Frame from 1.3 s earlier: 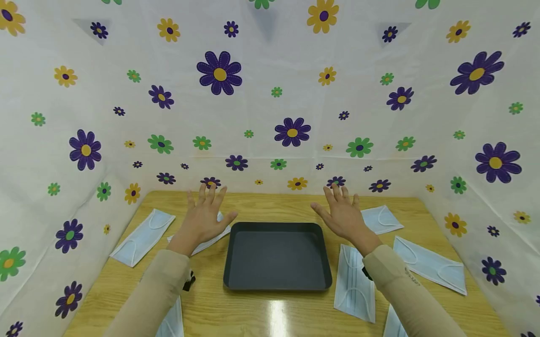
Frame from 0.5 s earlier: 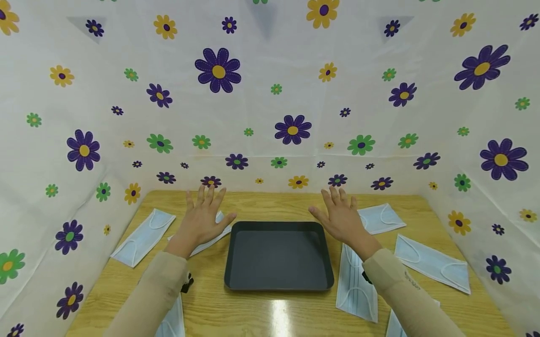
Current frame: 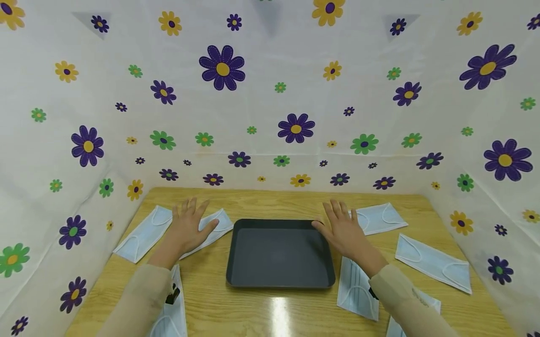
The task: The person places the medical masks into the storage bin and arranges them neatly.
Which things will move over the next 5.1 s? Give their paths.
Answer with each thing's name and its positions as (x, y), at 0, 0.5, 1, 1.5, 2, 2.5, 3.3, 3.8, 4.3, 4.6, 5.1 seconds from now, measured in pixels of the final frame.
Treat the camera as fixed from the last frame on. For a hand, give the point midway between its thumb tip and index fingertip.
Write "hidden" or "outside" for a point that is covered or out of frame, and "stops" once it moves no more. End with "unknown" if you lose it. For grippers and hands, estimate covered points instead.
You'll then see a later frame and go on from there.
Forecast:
light blue medical mask: (209, 234) (209, 234) (209, 234) (204, 233) (204, 232) (198, 230) (195, 238) (198, 238) (199, 241) (199, 243) (201, 245)
left hand: (216, 208) (200, 216) (185, 223) (182, 227) (185, 234) (183, 237) (189, 231) stops
right hand: (319, 210) (318, 224) (319, 230) (319, 230) unknown

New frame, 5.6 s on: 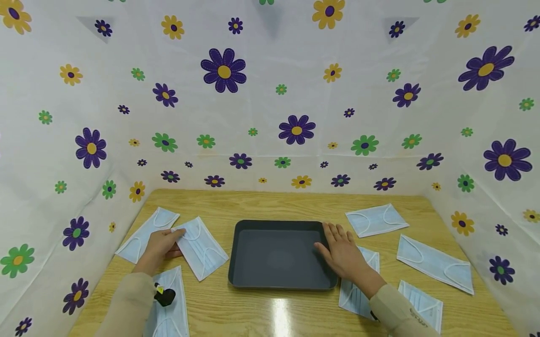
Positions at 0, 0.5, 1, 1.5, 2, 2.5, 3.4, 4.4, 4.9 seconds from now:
light blue medical mask: (201, 247) (197, 239) (195, 237) (195, 237) (200, 229) (228, 231) (247, 239) (267, 244) (270, 246)
left hand: (189, 231) (186, 225) (180, 225) (177, 224) (181, 219) (210, 219) (230, 226) (252, 232) (248, 231)

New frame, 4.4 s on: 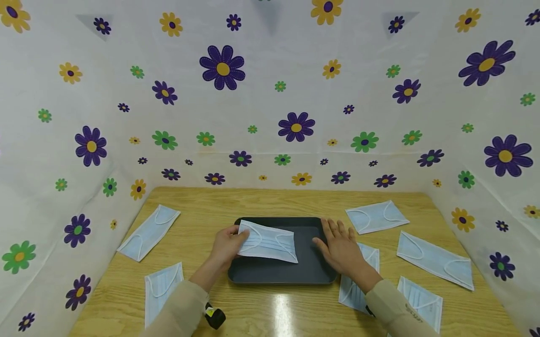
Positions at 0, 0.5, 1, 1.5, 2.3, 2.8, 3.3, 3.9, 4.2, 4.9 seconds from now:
left hand: (252, 229) (249, 228) (248, 230) (248, 233) (240, 231) (224, 232) (193, 237) (182, 251) (179, 258) (178, 266)

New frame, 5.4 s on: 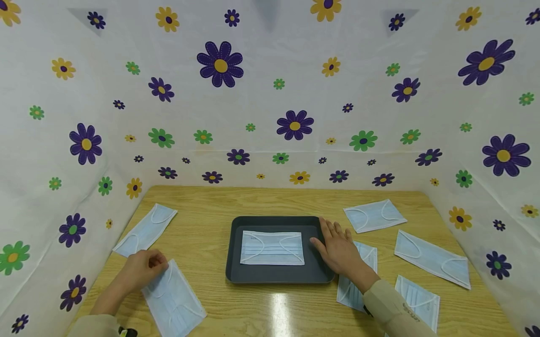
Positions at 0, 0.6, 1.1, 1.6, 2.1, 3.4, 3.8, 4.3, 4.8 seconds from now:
light blue medical mask: (173, 300) (183, 281) (185, 279) (182, 267) (185, 255) (231, 244) (242, 243) (248, 243) (253, 244)
left hand: (172, 263) (168, 253) (170, 252) (165, 243) (165, 235) (207, 222) (218, 221) (223, 219) (229, 222)

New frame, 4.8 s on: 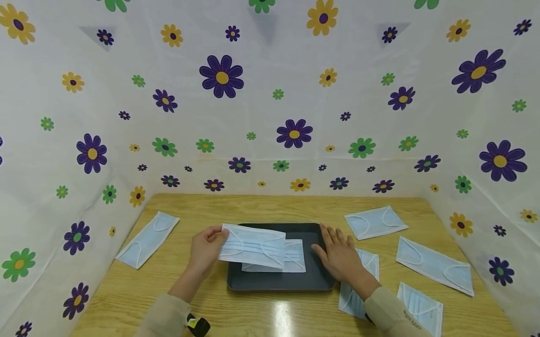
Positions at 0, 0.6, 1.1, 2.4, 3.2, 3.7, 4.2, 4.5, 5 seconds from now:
light blue medical mask: (252, 246) (262, 253) (269, 251) (275, 254) stops
left hand: (231, 228) (240, 233) (246, 233) (256, 238) (251, 233) stops

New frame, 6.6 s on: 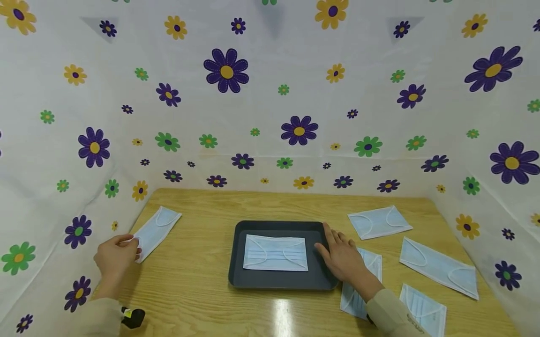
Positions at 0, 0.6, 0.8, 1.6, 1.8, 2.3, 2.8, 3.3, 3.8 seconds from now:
light blue medical mask: (153, 233) (152, 235) (152, 235) (155, 235) (157, 234) (154, 233) (156, 234) (160, 242) (169, 237)
left hand: (140, 236) (130, 246) (129, 247) (137, 247) (139, 250) (143, 252) (148, 250) (152, 253) (156, 244)

